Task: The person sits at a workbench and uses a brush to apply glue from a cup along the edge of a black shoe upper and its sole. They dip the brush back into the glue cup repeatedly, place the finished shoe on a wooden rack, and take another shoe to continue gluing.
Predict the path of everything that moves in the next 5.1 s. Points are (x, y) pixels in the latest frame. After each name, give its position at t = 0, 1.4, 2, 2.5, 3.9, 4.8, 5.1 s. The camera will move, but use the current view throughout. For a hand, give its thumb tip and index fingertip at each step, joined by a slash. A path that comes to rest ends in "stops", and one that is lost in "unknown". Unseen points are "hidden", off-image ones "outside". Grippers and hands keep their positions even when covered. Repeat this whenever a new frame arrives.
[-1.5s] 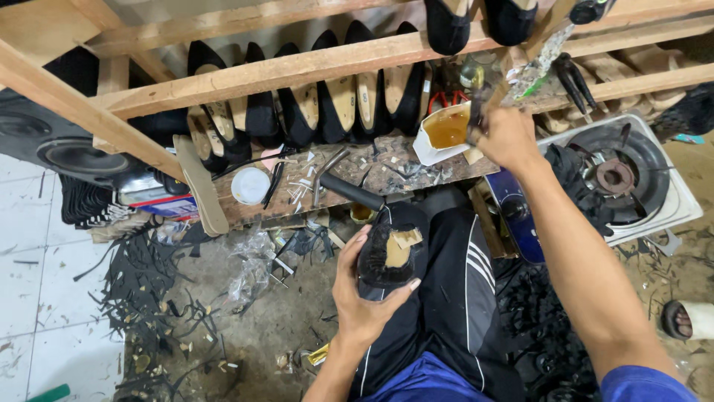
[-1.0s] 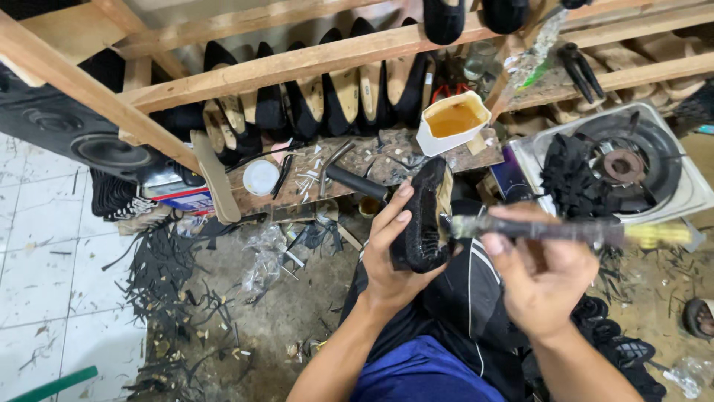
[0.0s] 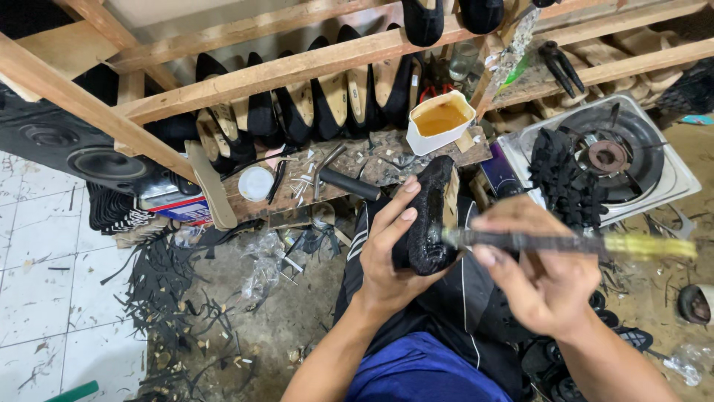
black shoe on a wooden last: (432, 216) (439, 223) (440, 226) (445, 229) (457, 274) (456, 286) (455, 291)
glue brush with yellow-tipped handle: (567, 242) (579, 294) (580, 298) (582, 307) (572, 292) (570, 287) (560, 301)
left hand: (461, 252)/(412, 215) (468, 257)/(419, 206) (469, 262)/(422, 207) (470, 268)/(425, 206) (468, 303)/(440, 211) (461, 307)/(443, 223) (458, 306)/(442, 220)
right hand: (481, 247)/(488, 224) (498, 260)/(487, 246) (490, 262)/(486, 247) (495, 264)/(490, 249) (497, 250)/(490, 237) (503, 242)/(487, 229) (495, 253)/(483, 242)

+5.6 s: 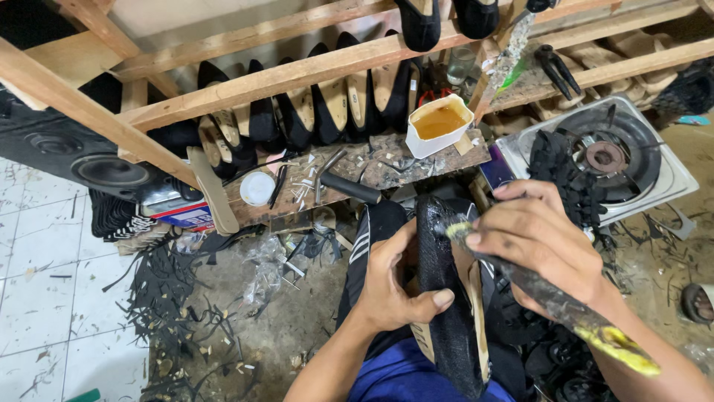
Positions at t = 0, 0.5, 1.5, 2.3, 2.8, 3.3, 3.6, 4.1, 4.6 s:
black shoe on a wooden last: (451, 295) (444, 294) (450, 298) (442, 292) (434, 293) (411, 272) (387, 278) (365, 268) (390, 263)
glue brush with yellow-tipped handle: (552, 298) (558, 311) (571, 165) (549, 254) (642, 254) (597, 188) (492, 90) (446, 105) (489, 97)
left hand: (449, 295)/(436, 216) (442, 288)/(437, 222) (453, 302)/(442, 217) (425, 287)/(442, 218) (391, 299)/(459, 243) (368, 241)/(414, 198) (343, 261)/(381, 233) (327, 263)/(346, 237) (365, 254)/(365, 221)
right hand: (493, 248)/(482, 237) (485, 270)/(475, 246) (500, 220)/(498, 196) (495, 257)/(489, 237) (613, 270)/(619, 258) (516, 213)/(515, 194) (474, 111)/(479, 106) (445, 122)/(454, 118) (464, 133)/(465, 124)

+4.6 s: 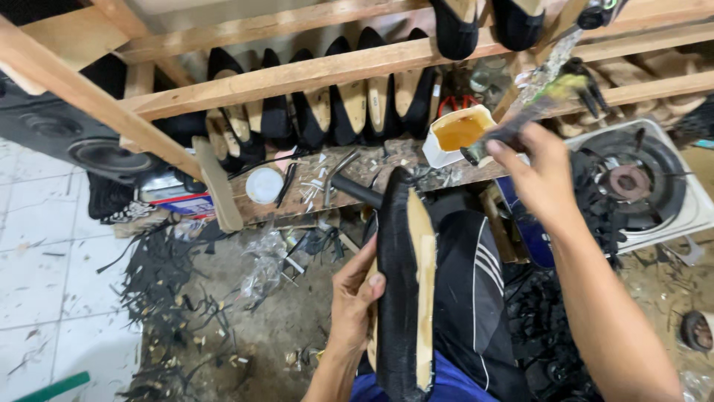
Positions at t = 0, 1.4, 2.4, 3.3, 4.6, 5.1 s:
black shoe on a wooden last: (404, 287) (434, 306) (434, 307) (433, 303) (429, 294) (425, 286)
glue brush with yellow-tipped handle: (524, 118) (602, 270) (576, 304) (561, 326) (554, 391) outside
left hand: (380, 278)/(379, 237) (414, 317)/(410, 256) (409, 302)/(415, 249) (407, 291)/(411, 242) (400, 271)/(404, 226) (395, 268)/(401, 221)
right hand: (492, 153)/(495, 144) (499, 259)/(507, 238) (500, 278)/(496, 264) (494, 291)/(489, 275) (486, 344)/(481, 321) (488, 374)/(478, 353)

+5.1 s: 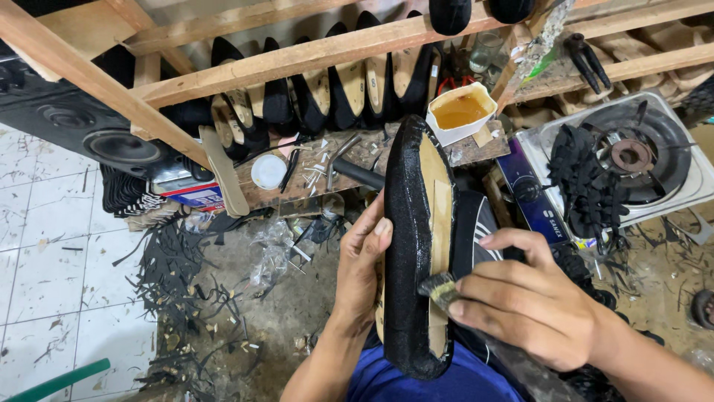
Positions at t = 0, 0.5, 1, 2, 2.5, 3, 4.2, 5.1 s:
black shoe on a wooden last: (419, 248) (422, 248) (422, 251) (407, 245) (392, 205) (365, 224) (412, 189) (422, 200)
glue brush with yellow-tipped handle: (508, 352) (500, 337) (532, 243) (588, 169) (534, 143) (487, 91) (522, 204) (562, 192)
left hand: (389, 229)/(396, 189) (392, 227)/(397, 190) (395, 233)/(402, 193) (372, 222)/(401, 194) (389, 253)/(364, 188) (373, 259)/(334, 223) (412, 230)/(396, 207) (412, 245)/(411, 232)
right hand: (474, 316)/(464, 296) (459, 305)/(457, 290) (474, 286)/(467, 263) (546, 195)/(520, 186) (540, 141)/(497, 130) (478, 108)/(480, 97) (463, 207)/(475, 184) (483, 202)/(485, 184)

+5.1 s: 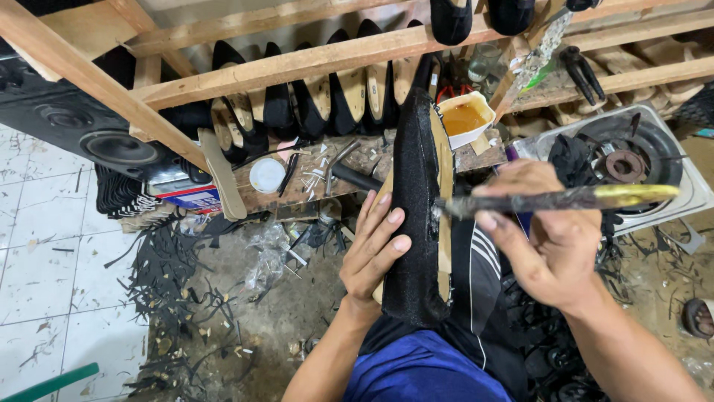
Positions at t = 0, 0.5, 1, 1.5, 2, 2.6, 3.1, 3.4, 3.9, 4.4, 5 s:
black shoe on a wooden last: (419, 207) (417, 204) (419, 206) (419, 204) (393, 209) (381, 193) (407, 183) (414, 191) (423, 195) stops
glue brush with yellow-tipped handle: (558, 201) (543, 250) (553, 240) (548, 274) (509, 89) (488, 101) (538, 227) (550, 213) (558, 191) (576, 232) (572, 240)
left hand: (409, 251)/(408, 238) (409, 248)/(406, 232) (413, 252)/(408, 234) (415, 249)/(405, 228) (400, 246)/(379, 219) (393, 227)/(367, 198) (411, 221)/(396, 196) (419, 231)/(404, 208) (424, 240)/(413, 216) stops
right hand: (480, 210)/(482, 191) (466, 255)/(469, 233) (479, 242)/(479, 220) (473, 263)/(469, 246) (492, 110)/(497, 103) (478, 120)/(485, 116) (464, 228)/(470, 199) (479, 228)/(477, 204) (484, 219)/(482, 195) (488, 265)/(482, 239) (483, 261)/(481, 236)

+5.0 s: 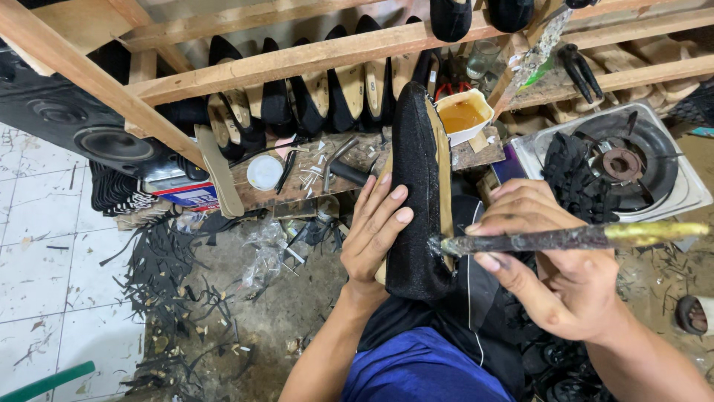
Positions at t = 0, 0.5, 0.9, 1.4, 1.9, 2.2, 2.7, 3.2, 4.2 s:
black shoe on a wooden last: (419, 192) (421, 194) (422, 195) (434, 210) (445, 228) (446, 231) (447, 232) (422, 193) (435, 204)
glue brush with yellow-tipped handle: (569, 238) (578, 258) (573, 257) (563, 317) (572, 319) (574, 294) (581, 294) (595, 243) (572, 267)
left hand: (424, 236)/(409, 210) (424, 237)/(408, 209) (424, 236)/(410, 208) (433, 245)/(416, 206) (439, 256)/(428, 207) (446, 259)/(433, 211) (439, 257)/(431, 205) (417, 241)/(413, 222) (426, 250)/(423, 231)
right hand: (481, 258)/(478, 234) (485, 268)/(484, 242) (481, 268)/(481, 241) (482, 287)/(479, 264) (480, 270)/(478, 258) (486, 264)/(483, 247) (513, 271)/(505, 255) (512, 235)/(523, 213) (503, 242)/(493, 233)

